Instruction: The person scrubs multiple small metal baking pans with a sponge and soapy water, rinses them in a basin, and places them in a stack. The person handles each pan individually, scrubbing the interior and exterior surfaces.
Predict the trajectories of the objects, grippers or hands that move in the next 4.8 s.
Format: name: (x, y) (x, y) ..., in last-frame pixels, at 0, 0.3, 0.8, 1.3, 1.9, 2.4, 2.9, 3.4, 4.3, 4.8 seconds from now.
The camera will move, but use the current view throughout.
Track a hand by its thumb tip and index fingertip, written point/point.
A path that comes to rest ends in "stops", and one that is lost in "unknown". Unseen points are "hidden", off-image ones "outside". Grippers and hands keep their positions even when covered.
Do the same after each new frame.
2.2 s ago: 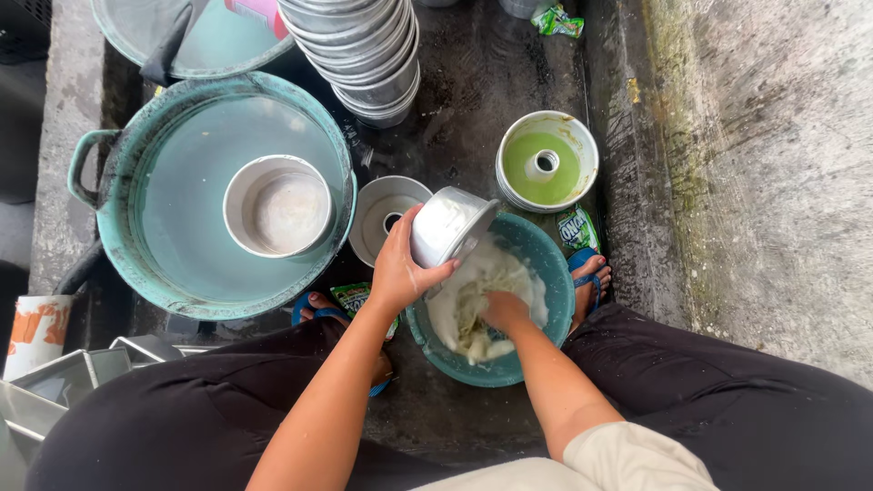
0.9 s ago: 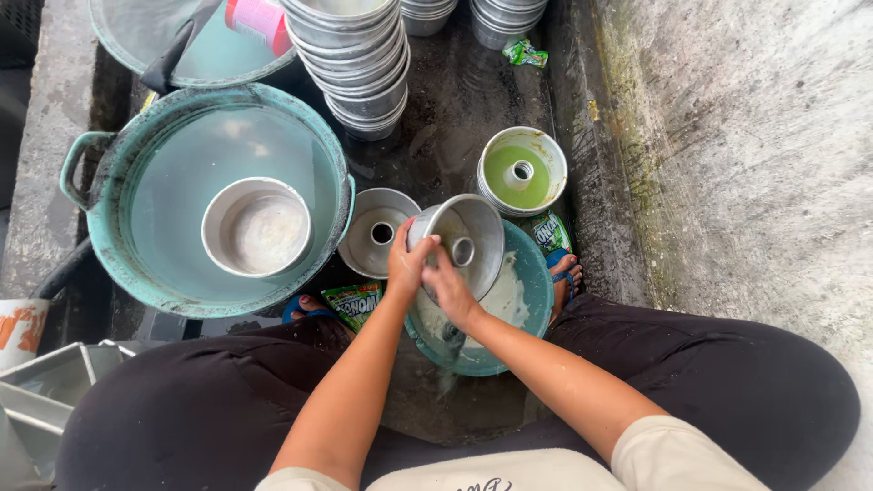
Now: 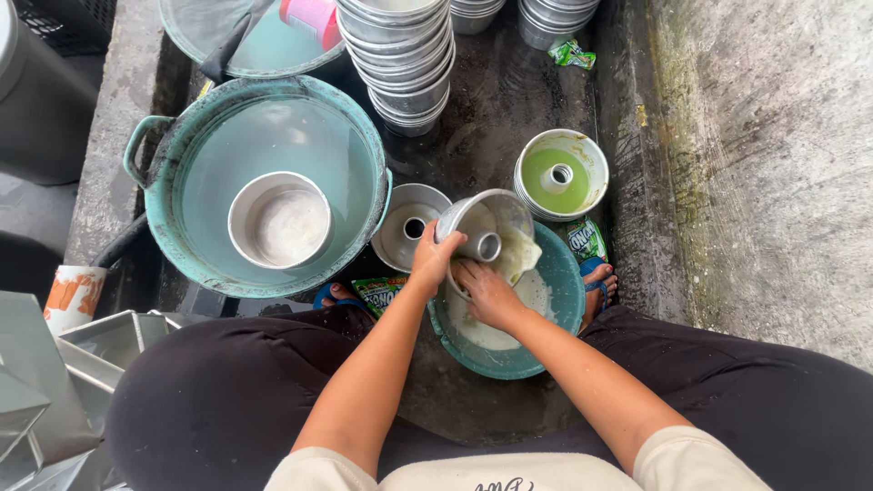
aluminium tube cake pan: (486, 241) (494, 240) (499, 238) (484, 233) (485, 278) (481, 259) (508, 248) (477, 257) (512, 268) (477, 232)
blue-green mesh scrubber: (464, 280) (467, 269) (468, 276) (472, 289) (489, 241) (493, 248) (482, 307) (488, 322) (489, 286) (490, 263)
left hand: (466, 240)/(447, 221) (465, 233)/(448, 220) (472, 232)/(451, 213) (468, 236)/(445, 204) (471, 254)/(476, 228) (479, 244)/(465, 212) (514, 282)/(506, 223) (466, 253)/(457, 210) (513, 265)/(506, 225) (464, 219)/(443, 198)
right hand: (465, 290)/(453, 263) (459, 281)/(464, 248) (460, 294)/(460, 252) (462, 294)/(454, 268) (492, 262)/(470, 237) (516, 207)/(501, 211) (486, 247)/(483, 239) (476, 347)/(485, 300) (498, 261)/(497, 245) (486, 273)/(490, 249)

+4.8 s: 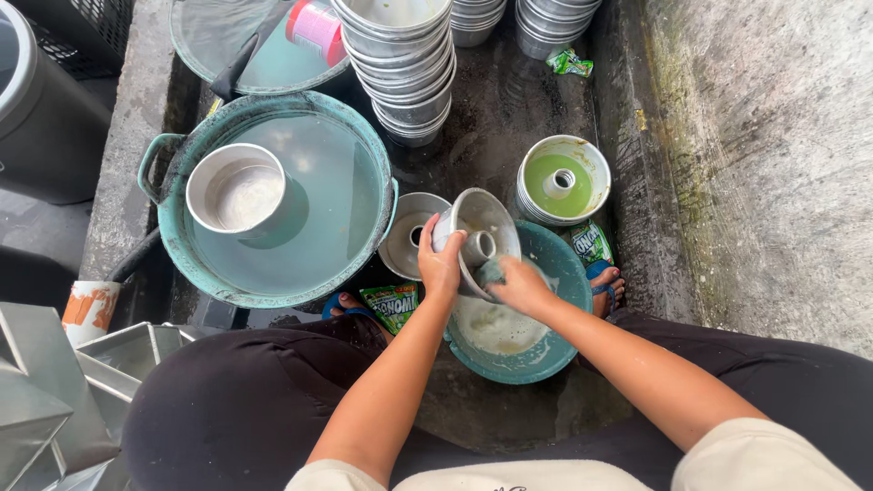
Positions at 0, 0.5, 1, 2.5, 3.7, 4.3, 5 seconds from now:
aluminium tube cake pan: (477, 241) (488, 254) (491, 253) (503, 240) (507, 250) (524, 287) (503, 258)
blue-green mesh scrubber: (491, 273) (483, 289) (487, 289) hidden (466, 269) (525, 225) (543, 212)
left hand: (464, 229)/(443, 209) (466, 239)/(462, 218) (476, 251)/(463, 222) (491, 251)/(457, 216) (462, 243)/(458, 218) (506, 258)/(490, 266) (473, 209)/(481, 216)
right hand: (488, 283)/(491, 258) (483, 303)/(479, 287) (481, 283)/(478, 270) (480, 291)/(490, 280) (465, 252)/(454, 259) (515, 258)/(520, 227) (539, 199)/(532, 195)

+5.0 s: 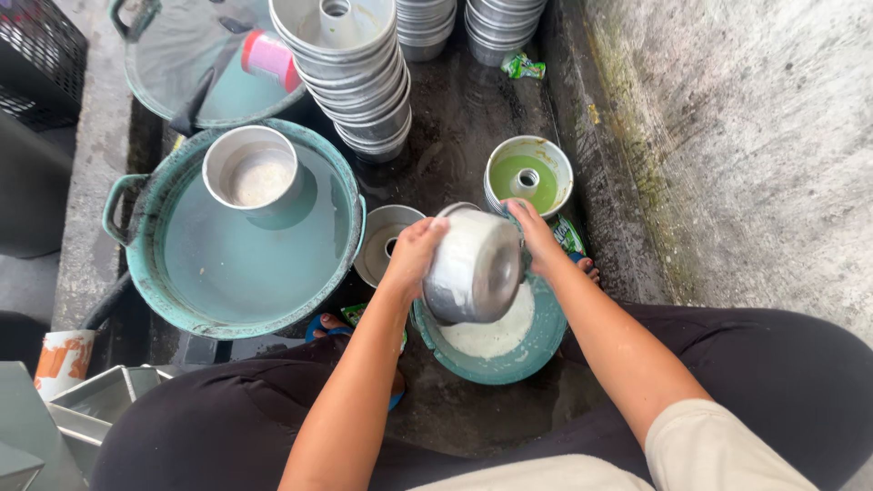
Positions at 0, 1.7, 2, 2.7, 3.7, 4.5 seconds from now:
aluminium tube cake pan: (472, 265) hidden (333, 26) stops
aluminium tube cake pan: (528, 177) (528, 177) (528, 211) (527, 193) (469, 203) (439, 219)
blue-green mesh scrubber: (513, 215) (531, 257) (566, 242) (571, 229) (530, 229) (445, 263)
left hand: (442, 219)/(452, 225) (429, 118)/(444, 86) (476, 216)/(471, 209) (473, 198)/(464, 192) (416, 216)/(440, 215) (428, 245)/(396, 216)
right hand: (507, 203)/(500, 200) (535, 241)/(535, 242) (557, 248)/(576, 241) (559, 226)/(564, 223) (509, 207)/(515, 205) (459, 255)/(444, 248)

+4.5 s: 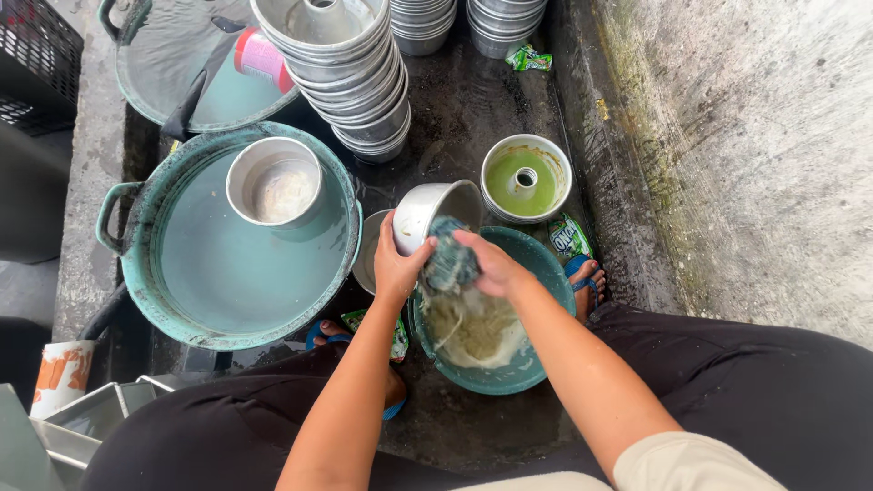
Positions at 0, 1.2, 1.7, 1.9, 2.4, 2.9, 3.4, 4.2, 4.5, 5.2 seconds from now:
aluminium tube cake pan: (436, 218) (457, 231) (469, 234) (453, 221) (463, 222) (467, 245) (462, 238) (454, 237) (467, 231) (475, 258)
blue-green mesh scrubber: (449, 258) (445, 270) (443, 271) (441, 263) (442, 260) (470, 203) (433, 270) (441, 283) (442, 271) (459, 213)
left hand: (430, 240)/(398, 211) (435, 242)/(417, 207) (437, 237)/(419, 198) (431, 234)/(409, 198) (426, 234)/(404, 199) (432, 234)/(432, 202) (424, 226)/(421, 198) (429, 232)/(418, 195) (436, 235)/(418, 197) (437, 237)/(444, 208)
right hand: (463, 250)/(448, 242) (446, 288)/(445, 274) (441, 280)/(439, 253) (441, 284)/(440, 266) (433, 273)/(439, 246) (469, 238)/(444, 216) (427, 291)/(426, 242) (452, 286)/(434, 265) (449, 282)/(440, 260) (493, 233)/(455, 233)

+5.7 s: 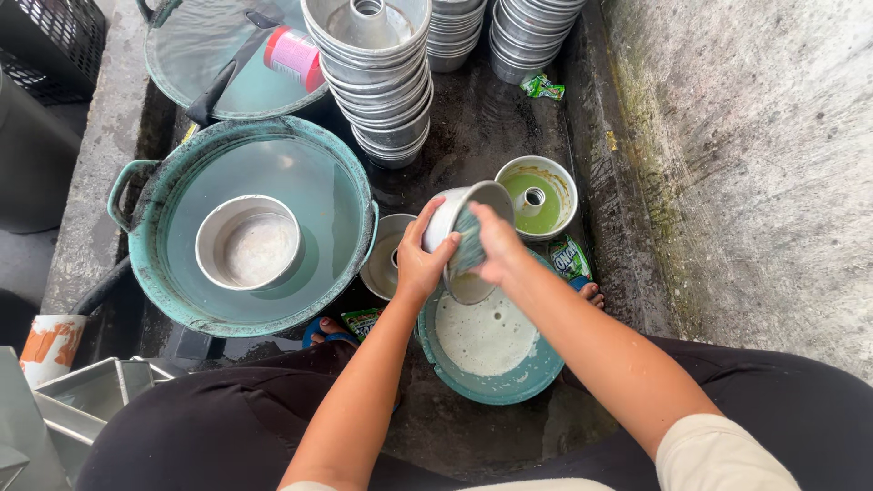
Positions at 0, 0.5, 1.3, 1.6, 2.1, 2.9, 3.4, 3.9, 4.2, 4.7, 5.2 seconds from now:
aluminium tube cake pan: (468, 239) (425, 225) (465, 228) (469, 244) (466, 222) (447, 222) (466, 236) (474, 265) (489, 266) (480, 260) (443, 213)
blue-green mesh scrubber: (468, 241) (504, 309) (454, 223) (466, 232) (482, 244) (444, 270) (461, 268) (469, 239) (501, 192) (504, 195) (476, 211)
left hand: (456, 240)/(439, 201) (397, 224)/(371, 204) (437, 213)/(423, 203) (466, 234)/(433, 200) (462, 230)/(430, 186) (407, 213)/(405, 186) (439, 234)/(433, 201) (430, 214)/(429, 204) (466, 210)/(461, 231) (474, 216)/(477, 226) (445, 217)/(444, 208)
right hand: (477, 206)/(460, 214) (480, 317)/(493, 305) (452, 216)/(451, 202) (461, 240)/(466, 230) (474, 223)/(464, 226) (456, 273)/(432, 258) (461, 262)/(460, 247) (471, 274)/(453, 250) (478, 214)/(488, 186) (498, 175)/(502, 186) (469, 214)/(482, 200)

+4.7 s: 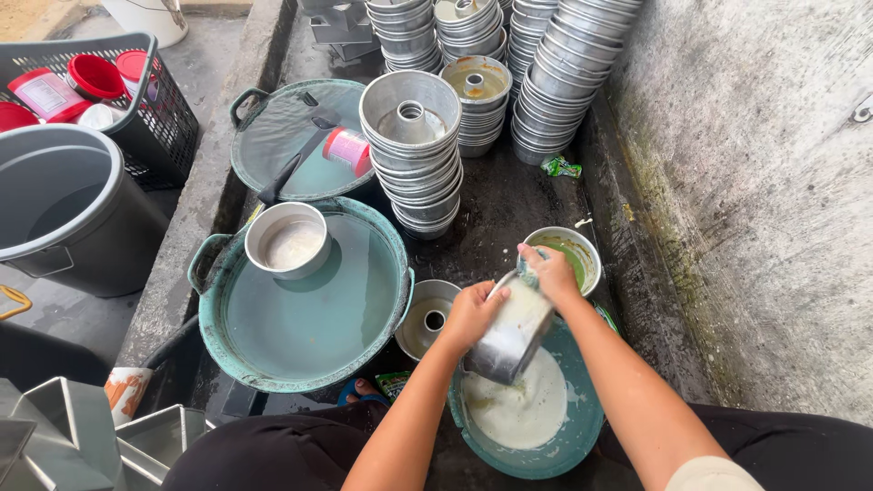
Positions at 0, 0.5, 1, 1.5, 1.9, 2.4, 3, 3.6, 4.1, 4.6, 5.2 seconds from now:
aluminium tube cake pan: (509, 327) (472, 283) (496, 314) (416, 102) (408, 136) stops
blue-green mesh scrubber: (531, 266) (504, 281) (522, 352) (518, 312) (576, 339) (573, 352) (551, 225) (650, 188) (647, 179) (608, 350) (524, 386)
small teal plastic basin: (524, 398) (524, 398) (524, 398) (524, 398) (524, 398) (520, 391) (545, 299) (614, 273) (662, 258) (534, 375) (540, 392)
left hand: (502, 285)/(505, 296) (475, 286)/(474, 278) (511, 306)/(505, 300) (446, 152)/(450, 145) (443, 197)/(446, 174) (457, 379)/(448, 355) (502, 333)/(474, 299) (547, 310)/(536, 295) (632, 304)/(601, 276) (465, 352)/(456, 335) (331, 254)/(308, 274)
right hand: (525, 247)/(529, 258) (497, 284)/(510, 271) (509, 314)/(500, 306) (536, 286)/(511, 287) (568, 320)/(568, 322) (565, 357)/(578, 344) (564, 240)/(569, 225) (631, 191)/(656, 170) (565, 191)/(573, 174) (592, 345)/(601, 333) (519, 378)/(526, 350)

